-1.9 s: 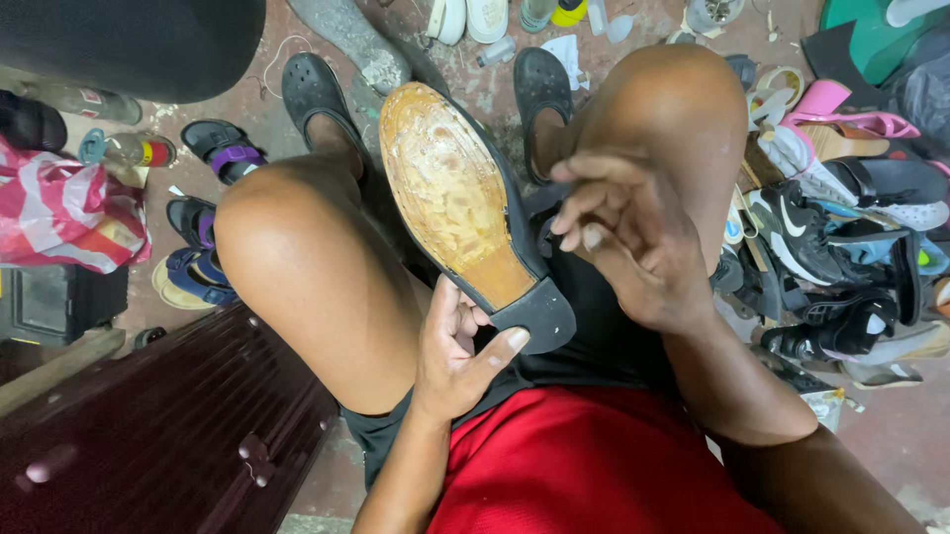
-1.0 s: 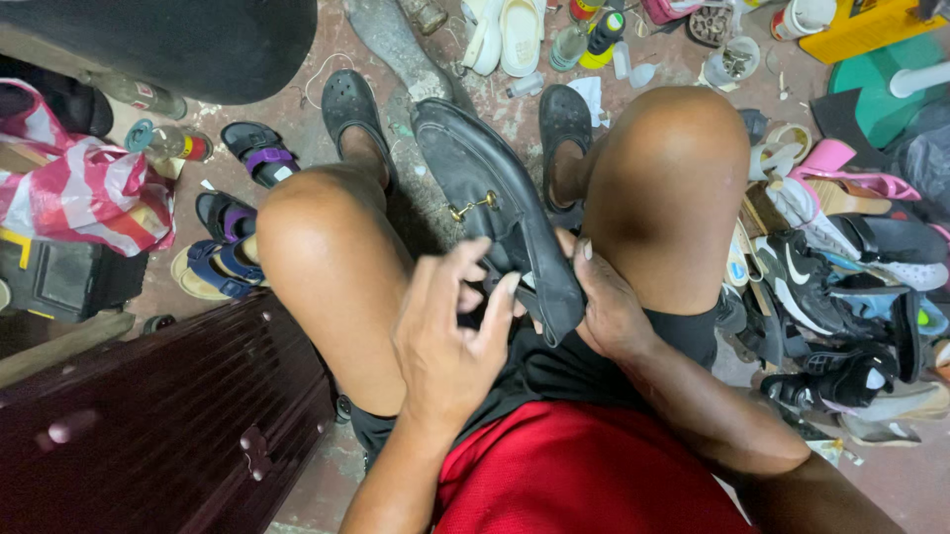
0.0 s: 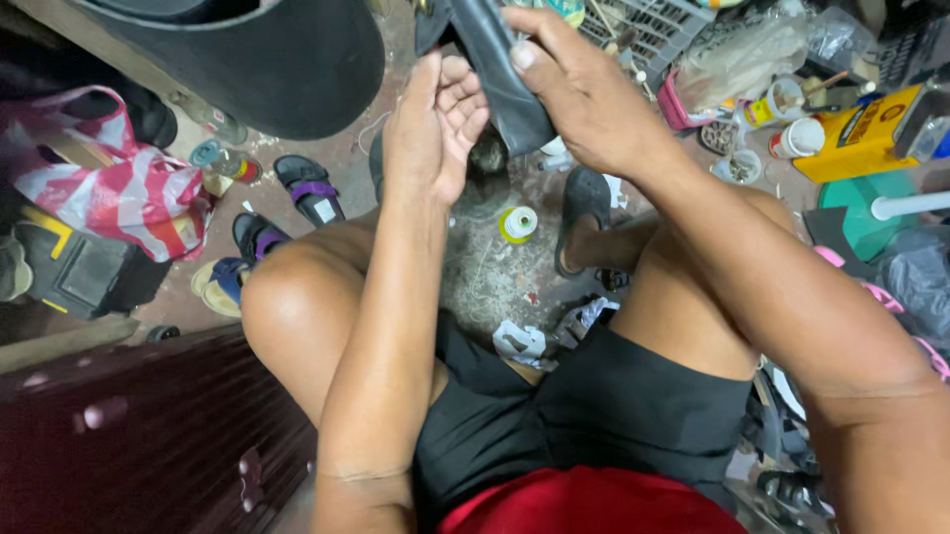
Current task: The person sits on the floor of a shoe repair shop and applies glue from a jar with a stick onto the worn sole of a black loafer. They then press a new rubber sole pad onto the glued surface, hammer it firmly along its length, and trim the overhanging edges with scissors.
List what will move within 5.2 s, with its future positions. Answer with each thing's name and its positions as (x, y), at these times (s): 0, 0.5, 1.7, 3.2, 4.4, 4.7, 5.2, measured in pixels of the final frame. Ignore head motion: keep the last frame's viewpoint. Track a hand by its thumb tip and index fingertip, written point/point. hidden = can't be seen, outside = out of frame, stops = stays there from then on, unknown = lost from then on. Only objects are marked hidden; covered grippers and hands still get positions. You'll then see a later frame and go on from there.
black loafer with tan sole: (490, 62) (424, 23) (426, 120) (441, 146) (447, 143) (448, 148) (462, 155)
left hand: (424, 52)/(452, 64) outside (408, 103)/(420, 111) (426, 156)/(436, 147) (464, 186)/(436, 151) (478, 176)/(429, 149) (496, 161)/(448, 148)

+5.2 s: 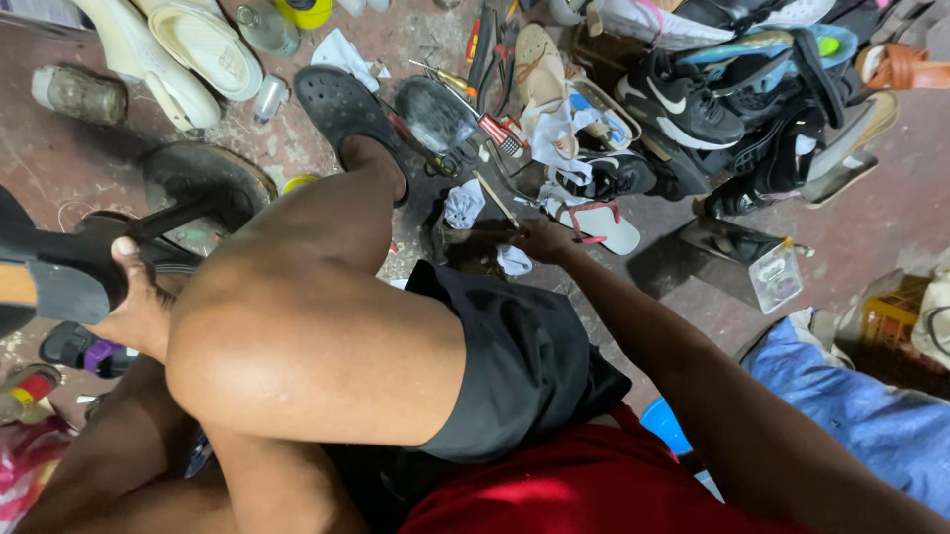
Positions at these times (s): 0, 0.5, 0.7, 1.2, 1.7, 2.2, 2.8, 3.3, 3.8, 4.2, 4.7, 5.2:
black loafer with tan sole: (45, 274) outside outside outside outside outside outside outside outside outside outside outside
claw hammer with wooden handle: (487, 237) (454, 224) (439, 225) (242, 245) outside outside outside outside outside outside outside outside
left hand: (122, 216)/(14, 275) (119, 189)/(77, 239) (107, 174)/outside (49, 200)/outside (10, 178)/outside outside outside outside outside outside outside outside
right hand: (491, 233)/(503, 227) (445, 240)/(439, 215) (439, 236)/(431, 211) (371, 55)/(370, 15) (3, 237)/outside outside (12, 293)/(5, 257) outside outside (19, 267)/(55, 250) (65, 284)/(54, 249) (9, 287)/outside

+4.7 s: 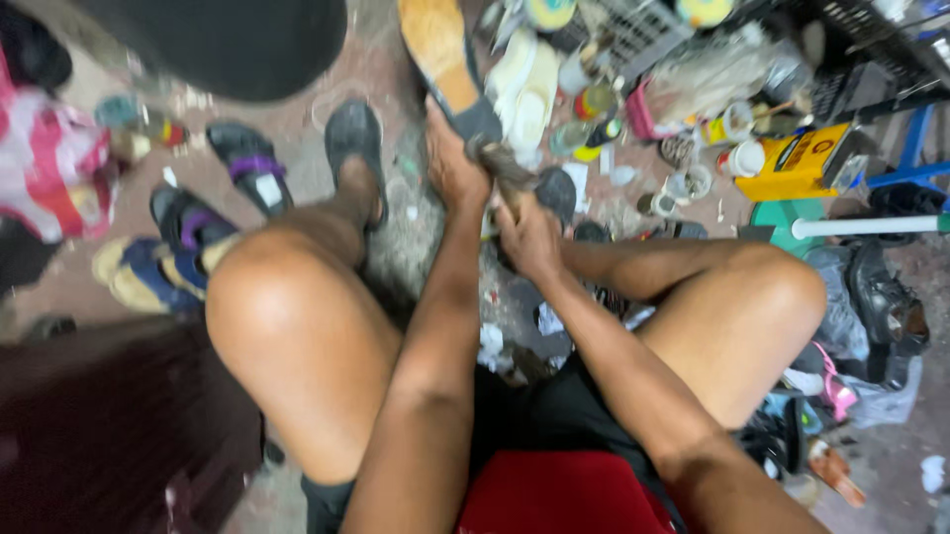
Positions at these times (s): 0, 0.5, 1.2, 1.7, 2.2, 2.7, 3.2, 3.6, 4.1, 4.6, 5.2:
black loafer with tan sole: (447, 67) (440, 67) (435, 74) (431, 79) (431, 81) (426, 76) (419, 70) (412, 65) (431, 85) stops
claw hammer with wooden handle: (506, 171) (481, 156) (562, 89) (543, 147) (532, 141) (578, 86) (485, 147) (476, 173) (741, 107) (658, 358) (591, 347)
left hand: (494, 122)/(418, 84) (456, 105)/(403, 62) (494, 125)/(411, 85) (491, 124)/(407, 87) (491, 125)/(413, 91) (486, 124)/(405, 85) (472, 137)/(420, 91) (457, 139)/(419, 108) (479, 143)/(412, 110) (510, 200)/(505, 211) (629, 252)/(626, 251)
right hand: (493, 202)/(506, 184) (477, 178)/(488, 163) (539, 119)/(526, 134) (513, 163)/(505, 171) (524, 153)/(503, 166) (556, 152)/(530, 157) (475, 174)/(484, 169) (474, 191)/(476, 176) (712, 150)/(663, 157) (652, 380)/(655, 340) (588, 373)/(590, 357)

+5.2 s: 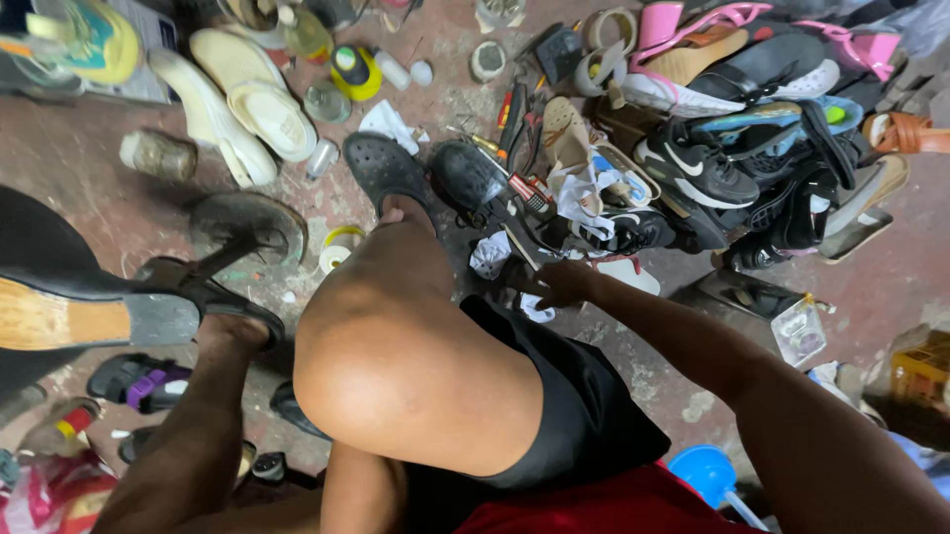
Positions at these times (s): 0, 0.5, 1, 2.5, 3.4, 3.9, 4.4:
small glass glue jar: (488, 64) (488, 64) hidden (403, 204) (392, 105) (352, 119) (353, 131)
round glue jar lid: (488, 59) (488, 59) hidden (486, 120) stops
thin wooden glue stick: (521, 249) (521, 249) (521, 249) (528, 231) (497, 65) (381, 114) (371, 81)
left hand: (428, 221)/(429, 216) (352, 191)/(352, 176) (371, 174)/(368, 160) (377, 201)/(351, 148) (320, 163)/(249, 94) (275, 151)/(190, 92) (288, 157)/(206, 98)
right hand: (528, 307)/(526, 282) (480, 76)/(487, 49) unknown

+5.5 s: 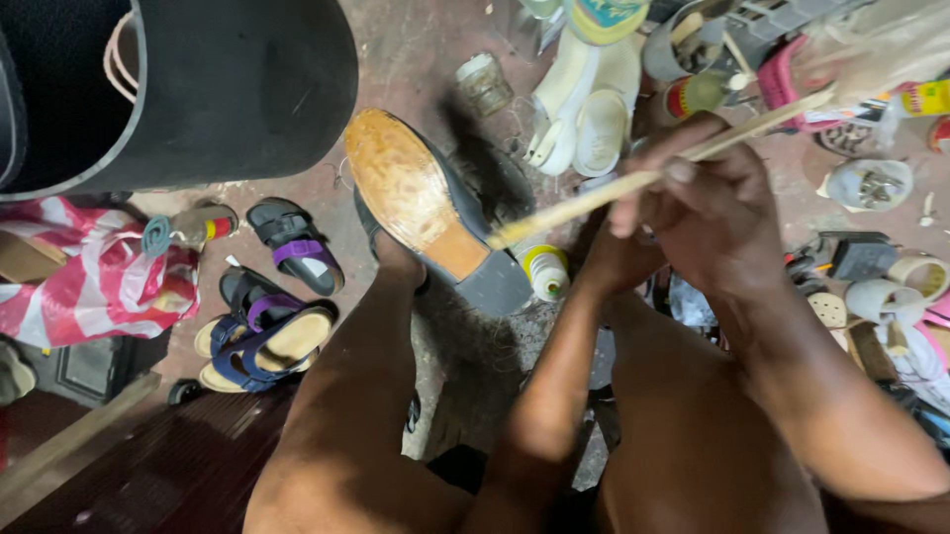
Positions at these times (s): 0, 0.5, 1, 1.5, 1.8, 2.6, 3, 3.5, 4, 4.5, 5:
small glass glue jar: hidden hidden hidden hidden hidden hidden (639, 219) (642, 241) (673, 262) (670, 277) (659, 293)
round glue jar lid: (742, 264) (742, 264) (742, 264) (742, 264) (742, 264) (742, 264) (742, 264) (742, 264) (734, 272) (672, 295) (649, 305)
thin wooden glue stick: (662, 168) (566, 145) (555, 148) (539, 153) (537, 152) (533, 158) (792, 154) (711, 276) (675, 330) stops
left hand: (687, 242)/(680, 182) (663, 230)/(661, 196) (656, 233)/(653, 201) (648, 235)/(646, 203) (646, 238)/(643, 206) (640, 239)/(639, 199) (647, 248)/(648, 188) (657, 268)/(653, 212) (676, 290)/(692, 235) (682, 306)/(686, 257) (677, 333)/(658, 271)
right hand: (683, 168)/(662, 171) (590, 149)/(571, 144) (577, 152)/(560, 145) (569, 160)/(554, 159) (571, 159)/(554, 158) (557, 171)/(542, 173) (827, 175)/(798, 183) (686, 360)/(694, 359) (733, 248)/(780, 224) (710, 305)/(729, 261) (684, 296)/(689, 280)

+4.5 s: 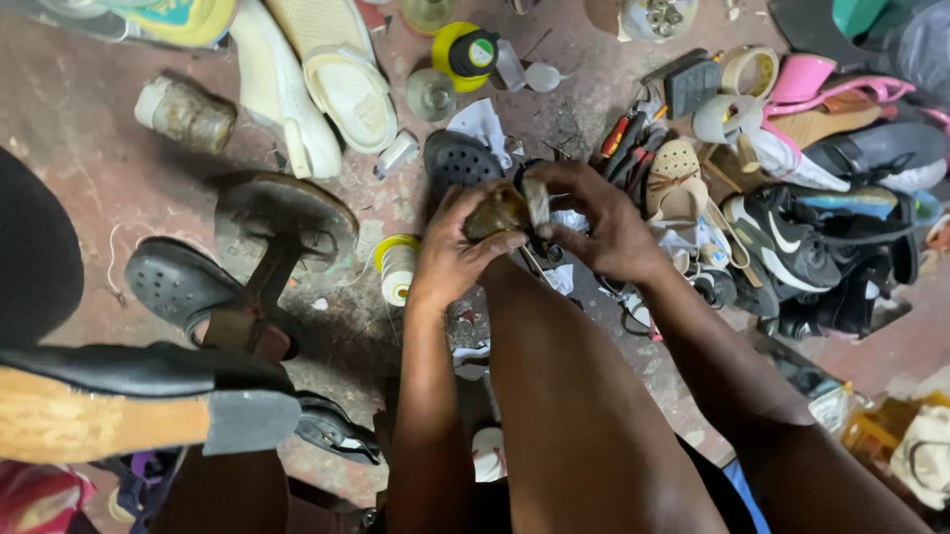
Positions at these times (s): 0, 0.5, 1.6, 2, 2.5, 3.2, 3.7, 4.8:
small glass glue jar: (496, 215) (499, 233) (511, 244) (508, 233) (527, 219) (530, 211) (540, 210) (594, 87)
round glue jar lid: (536, 205) (520, 225) (540, 243) (536, 228) (553, 214) (563, 206) (567, 203) (606, 86)
left hand: (523, 240)/(501, 184) (536, 266)/(488, 210) (544, 279)/(521, 226) (542, 263)/(501, 207) (548, 249)/(508, 191) (533, 235)/(509, 179) (538, 237)/(513, 182) (504, 223)/(484, 190)
right hand: (549, 223)/(542, 168) (520, 228)/(523, 201) (544, 249)/(528, 206) (535, 199)/(518, 194) (544, 222)/(536, 188) (572, 178)/(548, 203) (570, 167)/(552, 205) (526, 201)/(541, 135)

